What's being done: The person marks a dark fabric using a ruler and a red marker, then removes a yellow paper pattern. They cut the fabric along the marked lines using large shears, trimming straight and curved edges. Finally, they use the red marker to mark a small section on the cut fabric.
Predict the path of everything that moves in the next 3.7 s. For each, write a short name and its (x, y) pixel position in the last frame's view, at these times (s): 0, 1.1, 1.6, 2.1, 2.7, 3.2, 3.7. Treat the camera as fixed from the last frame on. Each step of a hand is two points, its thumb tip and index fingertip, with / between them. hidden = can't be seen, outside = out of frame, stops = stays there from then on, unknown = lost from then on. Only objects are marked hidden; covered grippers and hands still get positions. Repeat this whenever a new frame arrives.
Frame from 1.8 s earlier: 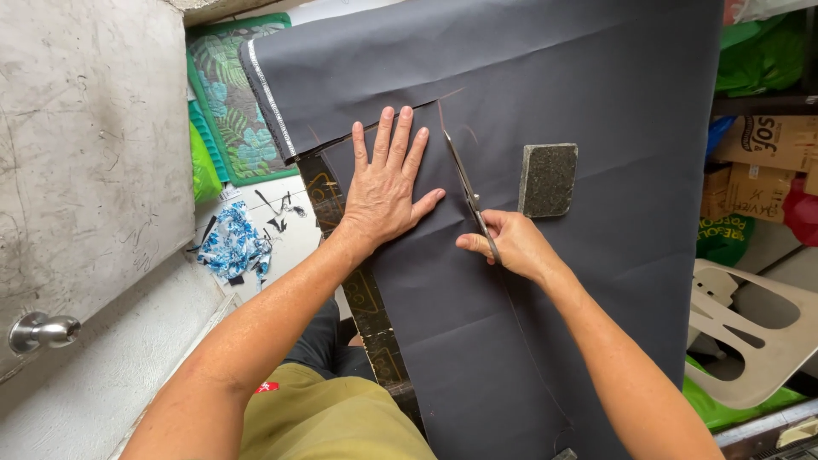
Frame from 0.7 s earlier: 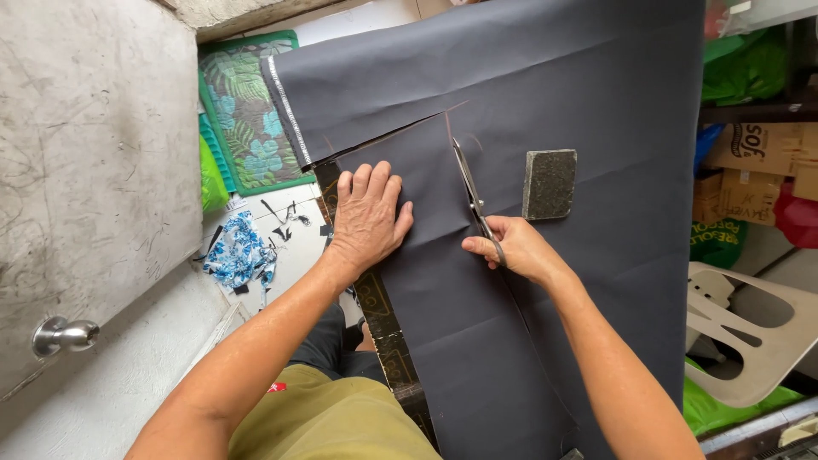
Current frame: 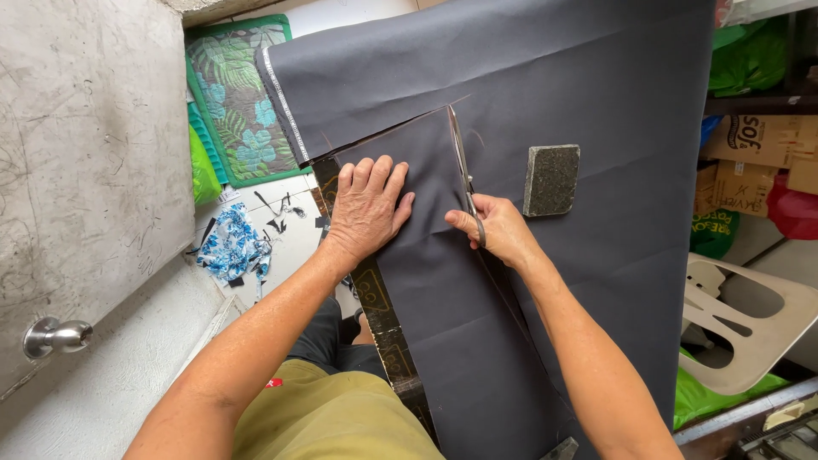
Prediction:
large metal shears: (467, 183) (488, 172) (507, 154) (526, 105) (518, 92) (584, 258) (615, 363)
dark fabric panel: (452, 307) (456, 302) (455, 304) (454, 297) (449, 301) (458, 305) (502, 418)
left hand: (412, 196)/(403, 165) (406, 205)/(401, 176) (407, 204)/(402, 176) (407, 203)/(400, 173) (406, 203)/(399, 175) (415, 207)/(410, 177) (463, 263)/(483, 247)
right hand: (445, 212)/(463, 226) (481, 210)/(493, 207) (511, 201)/(521, 185) (546, 144)/(550, 112) (542, 127)/(579, 88) (548, 284)/(564, 286) (588, 398)/(613, 388)

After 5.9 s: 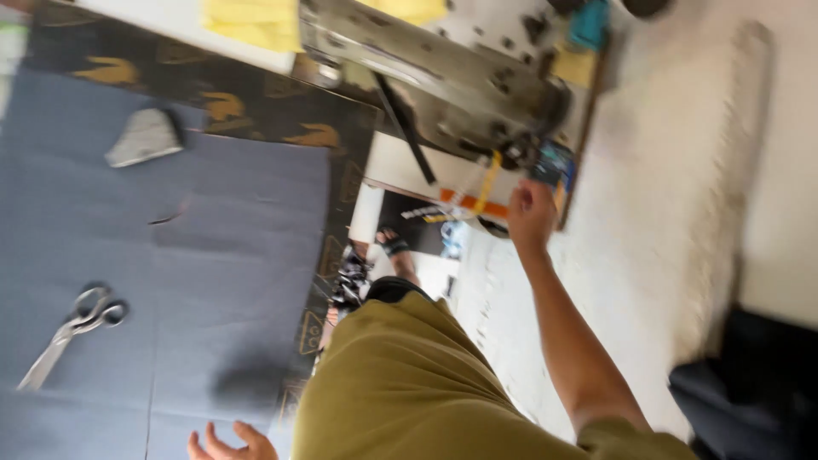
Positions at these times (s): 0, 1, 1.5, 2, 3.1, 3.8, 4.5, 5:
yellow paper pattern: (262, 20) (262, 20) (262, 20) outside (225, 45) stops
red tailor's chalk marker: hidden hidden hidden (424, 42) outside (267, 312) (273, 300) (266, 289)
left hand: (231, 420)/(209, 423) (259, 401)/(237, 411) (237, 406)/(219, 416) (261, 345)/(245, 357) (241, 329)/(218, 321) (282, 328)/(241, 299) (281, 329)/(239, 297) (281, 316)/(239, 287)
right hand: (515, 195)/(516, 189) (294, 228)/(272, 211) outside outside (482, 6)/outside (272, 310)/(287, 306) (279, 301)/(296, 298) (272, 293)/(287, 289)

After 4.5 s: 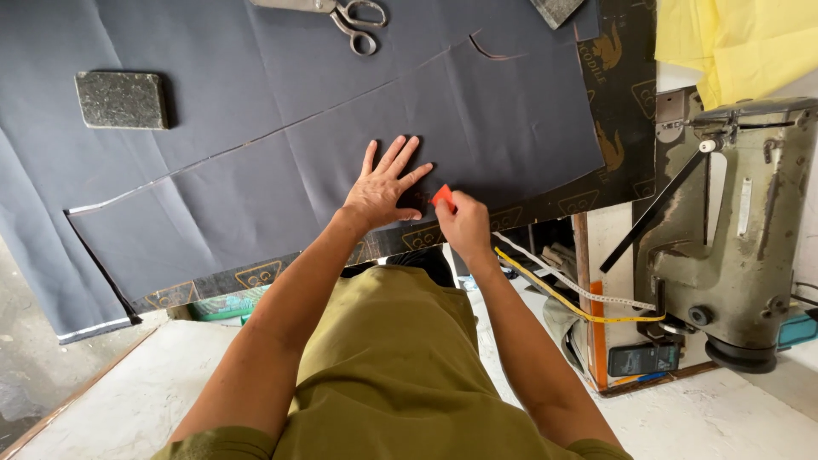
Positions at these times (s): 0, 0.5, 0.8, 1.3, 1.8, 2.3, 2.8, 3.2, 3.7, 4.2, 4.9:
red tailor's chalk marker: (442, 197) (447, 183) (460, 186) (529, 217) (517, 212) (517, 211) (518, 209) (521, 209) (484, 200) (515, 202) (446, 190)
left hand: (418, 219)/(432, 164) (431, 213)/(442, 160) (432, 214)/(443, 159) (467, 211)/(454, 202) (462, 201)/(452, 201) (468, 217)/(464, 201) (468, 214)/(463, 205) (472, 197)/(464, 199) (452, 205)/(442, 188) (450, 202)/(435, 205) (425, 212)/(443, 154)
right hand: (441, 201)/(454, 217) (444, 190)/(455, 202) (457, 190)/(467, 205) (525, 213)/(518, 235) (517, 211)/(509, 206) (517, 209)/(508, 204) (518, 208)/(509, 206) (522, 208)/(512, 205) (480, 198)/(474, 207) (512, 197)/(499, 211) (443, 195)/(457, 210)

